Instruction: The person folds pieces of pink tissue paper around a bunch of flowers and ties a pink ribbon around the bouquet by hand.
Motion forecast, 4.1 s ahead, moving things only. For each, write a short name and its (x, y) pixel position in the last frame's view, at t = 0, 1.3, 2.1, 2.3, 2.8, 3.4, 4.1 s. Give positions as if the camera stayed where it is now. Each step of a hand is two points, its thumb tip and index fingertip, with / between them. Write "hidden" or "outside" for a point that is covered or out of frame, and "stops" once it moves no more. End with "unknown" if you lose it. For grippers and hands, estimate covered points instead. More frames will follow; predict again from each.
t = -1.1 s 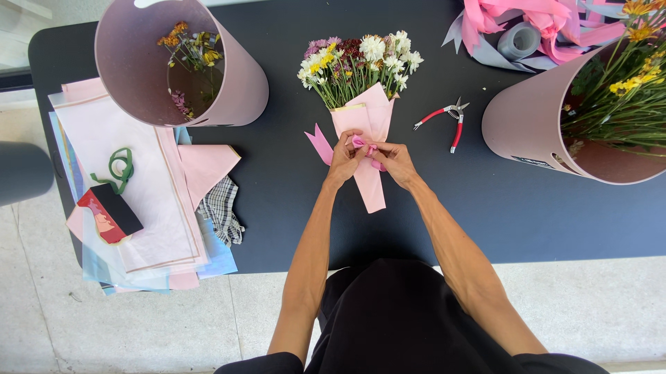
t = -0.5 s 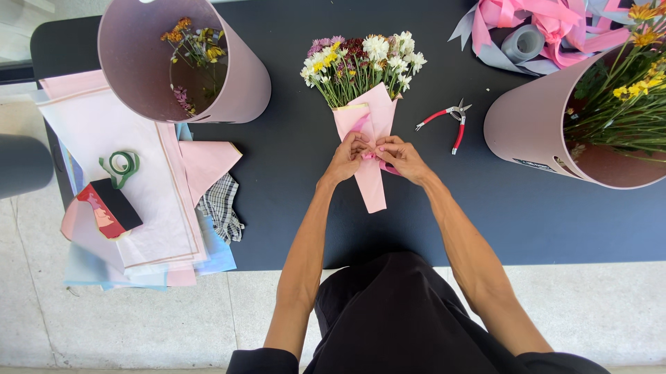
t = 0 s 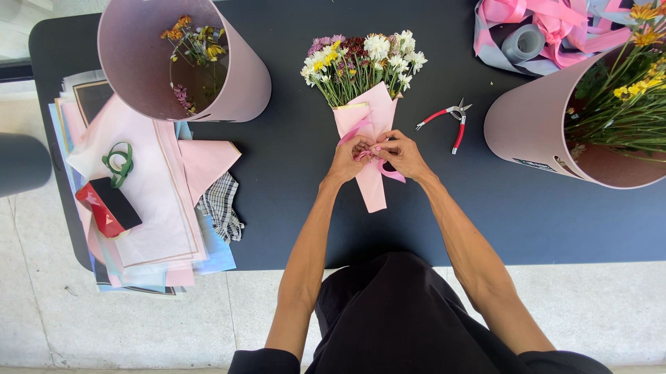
flower bouquet wrapped in pink paper: (364, 110) (364, 110) (365, 111) (367, 110) (368, 128) (370, 144) (366, 142)
pink ribbon: (371, 152) (365, 156) (361, 152) (364, 152) (367, 176) (371, 190) (370, 190)
left hand: (374, 157)/(375, 143) (347, 142)/(342, 135) (363, 147)/(346, 146) (365, 145)/(359, 148) (372, 162)/(358, 142) (373, 175)/(348, 157) (367, 185)/(343, 171)
right hand: (376, 151)/(372, 143) (385, 157)/(385, 149) (368, 157)/(381, 146) (363, 156)/(371, 152) (366, 185)/(379, 151) (368, 197)/(382, 177) (361, 200)/(383, 175)

